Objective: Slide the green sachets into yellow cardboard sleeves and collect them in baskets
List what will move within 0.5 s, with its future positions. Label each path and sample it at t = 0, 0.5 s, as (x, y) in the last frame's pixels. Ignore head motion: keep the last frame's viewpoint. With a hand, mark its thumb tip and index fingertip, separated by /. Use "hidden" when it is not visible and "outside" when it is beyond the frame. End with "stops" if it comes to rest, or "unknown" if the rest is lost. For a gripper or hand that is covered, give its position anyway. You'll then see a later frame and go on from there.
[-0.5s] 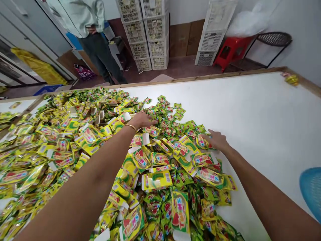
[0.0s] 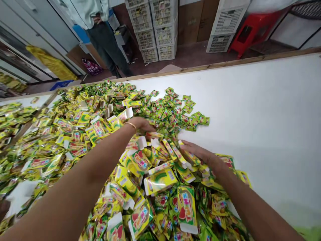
bunch of yellow cardboard sleeves: (160, 164) (109, 197)
left hand: (154, 130)/(149, 130) (111, 169)/(116, 162)
right hand: (179, 145)/(175, 142) (115, 218)/(117, 178)

